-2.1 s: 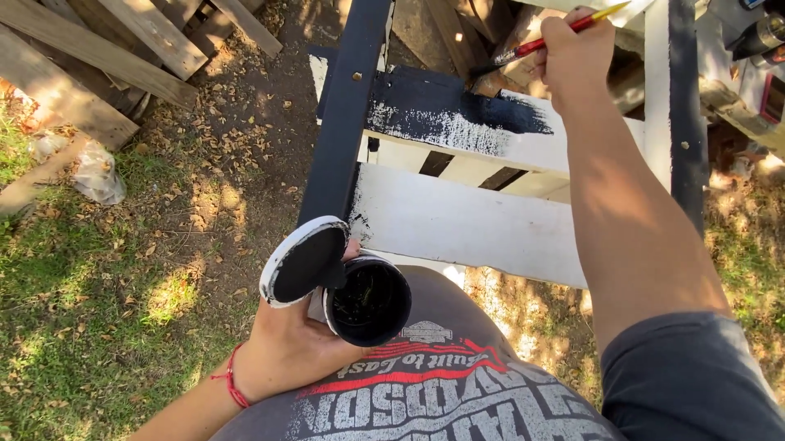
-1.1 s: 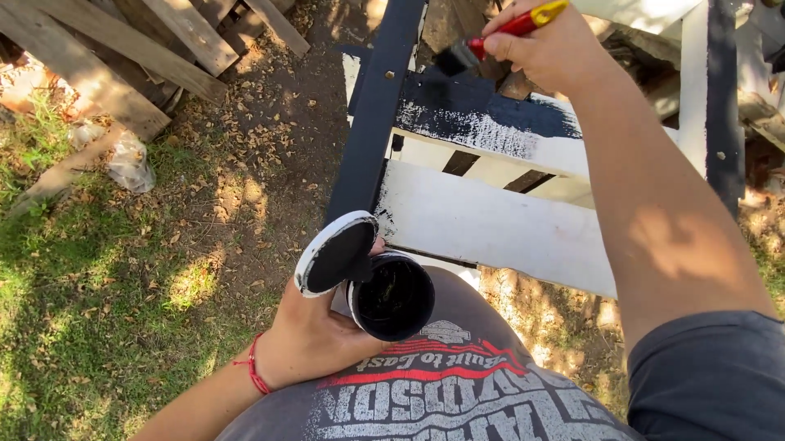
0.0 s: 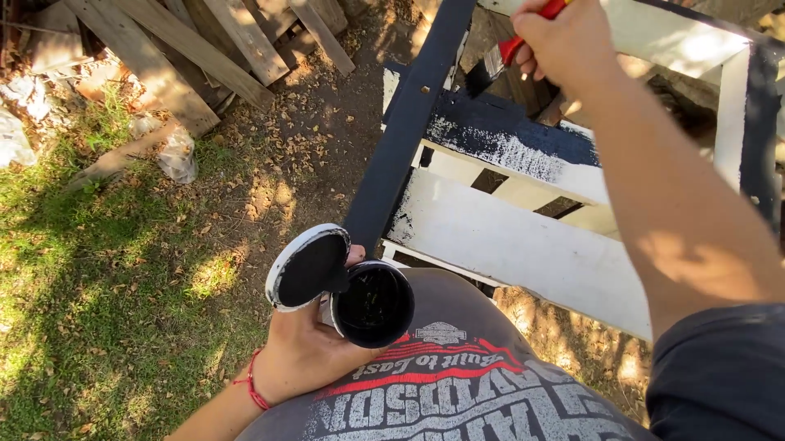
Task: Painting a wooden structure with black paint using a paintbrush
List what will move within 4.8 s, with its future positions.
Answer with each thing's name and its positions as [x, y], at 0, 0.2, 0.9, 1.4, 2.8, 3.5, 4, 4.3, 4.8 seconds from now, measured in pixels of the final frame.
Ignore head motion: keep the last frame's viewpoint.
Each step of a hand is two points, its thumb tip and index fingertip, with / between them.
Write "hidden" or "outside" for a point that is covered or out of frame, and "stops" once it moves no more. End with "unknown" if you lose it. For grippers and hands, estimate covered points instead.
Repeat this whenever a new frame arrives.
paintbrush with red and yellow handle: [515, 44] [498, 93] [518, 111] [656, 112] [623, 153] [678, 173] [626, 164] [636, 149] [627, 137]
can of black paint with attached lid: [370, 303] [365, 298] [376, 296] [383, 295] [299, 235] [212, 254] [198, 184] [176, 52] [227, 15]
left hand: [394, 326]/[359, 258] [391, 324]/[355, 256] [390, 317]/[373, 255] [406, 321]/[386, 249] [315, 270]/[315, 191] [243, 288]/[230, 217] [226, 221]/[227, 155] [194, 97]/[205, 42] [236, 57]/[256, 1]
right hand: [519, 24]/[515, 31] [507, 78]/[505, 85] [532, 93]/[530, 101] [664, 95]/[672, 112] [638, 148]/[624, 156] [711, 156]/[679, 166] [643, 165]/[623, 161] [655, 153]/[659, 153] [649, 134]/[640, 139]

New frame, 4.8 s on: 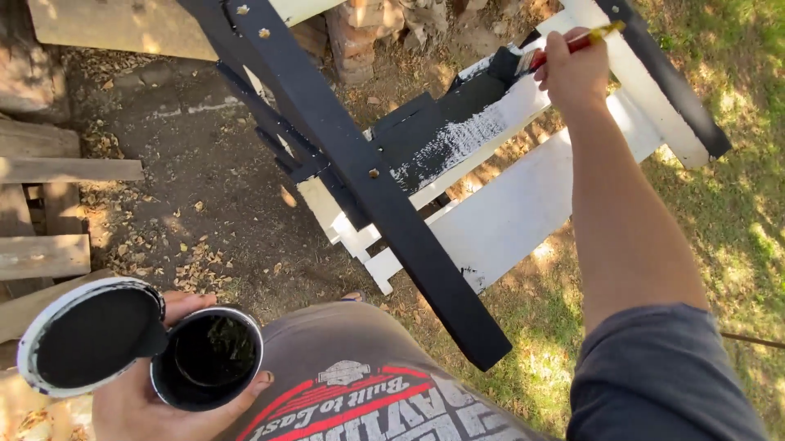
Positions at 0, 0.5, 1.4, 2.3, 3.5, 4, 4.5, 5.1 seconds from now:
paintbrush with red and yellow handle: [545, 56] [529, 79] [534, 64] [502, 65] [515, 81] [519, 65] [500, 65] [492, 86]
can of black paint with attached lid: [206, 358] [221, 275] [78, 135] [98, 132] [51, 109] [44, 103] [44, 103] [31, 101]
left hand: [265, 372]/[204, 309] [273, 299]/[227, 232] [124, 182]/[95, 99] [143, 171]/[121, 108] [101, 153]/[77, 81] [96, 149]/[68, 75] [94, 148]/[70, 76] [84, 146]/[60, 77]
right hand: [559, 41]/[560, 52] [524, 78]/[516, 69] [547, 83]/[528, 76] [551, 85]/[535, 87] [526, 81]/[523, 89] [535, 73]/[519, 84] [513, 68]/[511, 90] [501, 84]/[505, 87]

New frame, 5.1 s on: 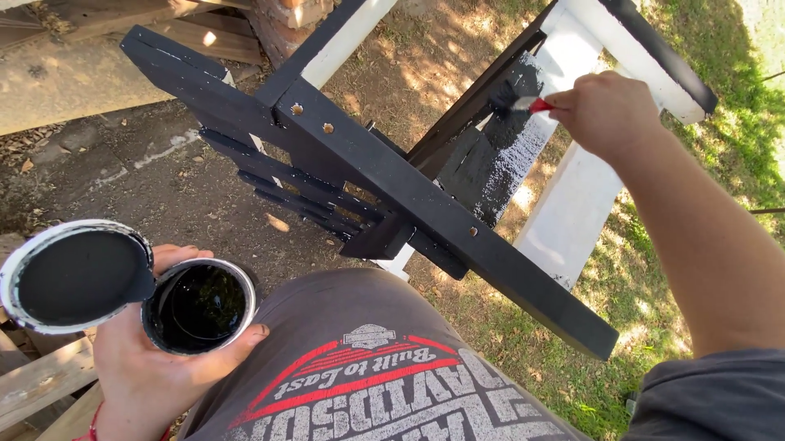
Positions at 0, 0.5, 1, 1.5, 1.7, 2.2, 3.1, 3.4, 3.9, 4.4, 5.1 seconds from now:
paintbrush with red and yellow handle: [541, 105] [528, 109] [587, 74] [550, 69] [558, 61] [582, 79] [566, 78] [559, 102] [618, 86] [572, 90] [498, 100]
can of black paint with attached lid: [198, 305] [200, 302] [197, 306] [211, 307] [212, 310] [214, 314] [222, 298] [242, 305] [272, 305] [267, 319] [255, 324]
left hand: [262, 325]/[207, 266] [262, 322]/[209, 265] [260, 329]/[211, 271] [273, 327]/[217, 272] [273, 331]/[218, 280] [272, 332]/[215, 275] [280, 317]/[229, 263] [294, 326]/[246, 270] [314, 329]/[274, 268] [312, 341]/[268, 280] [302, 351]/[257, 286]
right hand: [555, 106]/[551, 103] [549, 116]/[533, 103] [599, 86]/[584, 78] [572, 77]/[558, 84] [579, 62]/[561, 61] [585, 93]/[586, 74] [585, 78]/[573, 85] [584, 102]/[563, 106] [623, 104]/[633, 91] [580, 91]/[577, 87] [494, 91]/[505, 105]

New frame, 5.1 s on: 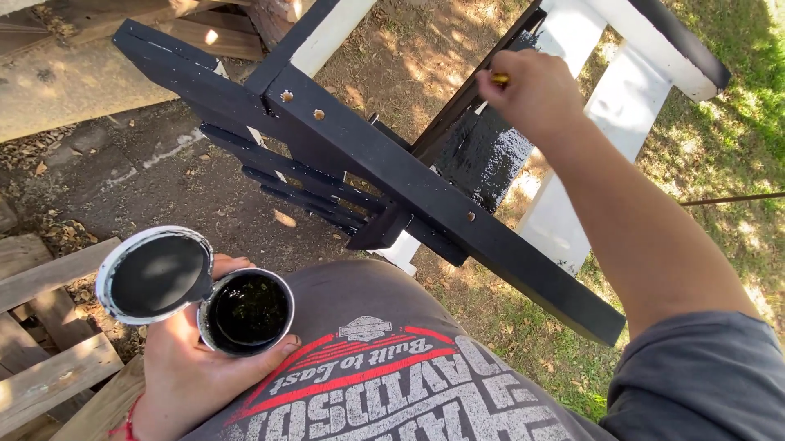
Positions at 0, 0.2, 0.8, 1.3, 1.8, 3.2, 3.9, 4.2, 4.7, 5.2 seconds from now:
paintbrush with red and yellow handle: [493, 80] [535, 48] [490, 75] [485, 81] [494, 78] [539, 336] [554, 281] [639, 236] [667, 104] [636, 69]
can of black paint with attached lid: [245, 311] [236, 308] [235, 300] [234, 299] [240, 298] [413, 258] [422, 256] [417, 236] [355, 269] [306, 292]
left hand: [293, 337]/[247, 274] [285, 332]/[239, 271] [281, 329]/[238, 262] [281, 327]/[235, 264] [286, 322]/[241, 260] [426, 294]/[415, 209] [425, 266]/[421, 204] [428, 265]/[417, 187] [370, 310]/[359, 238] [344, 318]/[301, 254]
right hand: [489, 71]/[501, 85] [538, 36]/[546, 52] [501, 76]/[490, 73] [494, 83]/[491, 79] [506, 96]/[502, 98] [583, 383]/[623, 353] [618, 301]/[605, 275] [693, 250]/[677, 233] [691, 121]/[686, 101] [671, 68]/[656, 70]

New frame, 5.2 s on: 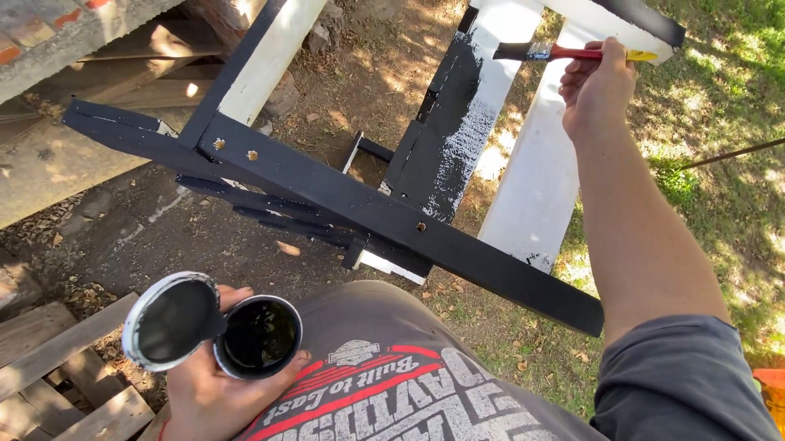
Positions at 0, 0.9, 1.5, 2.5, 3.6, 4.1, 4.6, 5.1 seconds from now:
paintbrush with red and yellow handle: [569, 53] outside outside outside outside outside outside outside
can of black paint with attached lid: [258, 337] [249, 357] [249, 359] [240, 358] [238, 355] [236, 353] [236, 347] [228, 349]
left hand: [301, 356]/[248, 299] [302, 363]/[235, 324] [297, 355]/[234, 328] [292, 355]/[226, 330] [290, 355]/[222, 328] [287, 352]/[222, 324] [284, 349]/[224, 319] [280, 348]/[215, 319]
right hand: [604, 46]/[589, 50] outside outside outside outside outside outside outside

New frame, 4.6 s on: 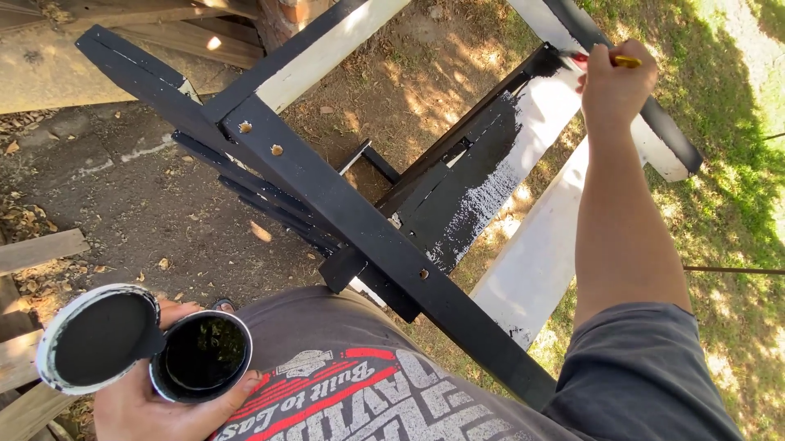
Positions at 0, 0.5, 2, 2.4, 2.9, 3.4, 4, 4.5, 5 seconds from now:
paintbrush with red and yellow handle: [583, 59] [609, 70] [620, 87] [627, 87] [621, 115] [595, 82] [585, 38] [603, 70] [585, 84]
can of black paint with attached lid: [201, 356] [192, 356] [216, 357] [216, 354] [222, 353] [228, 352] [208, 360] [212, 357] [207, 362]
left hand: [253, 371]/[196, 321] [248, 368]/[186, 318] [271, 374]/[217, 324] [273, 369]/[213, 319] [273, 369]/[217, 315] [278, 372]/[222, 314] [260, 378]/[203, 324] [264, 374]/[210, 321] [257, 379]/[204, 324]
right hand: [600, 59]/[605, 73] [628, 64]/[618, 70] [636, 76]/[634, 81] [643, 85]/[641, 85] [635, 121]/[639, 112] [612, 73]/[618, 72] [600, 32]/[611, 35] [626, 52]/[635, 39] [593, 72]/[591, 75]

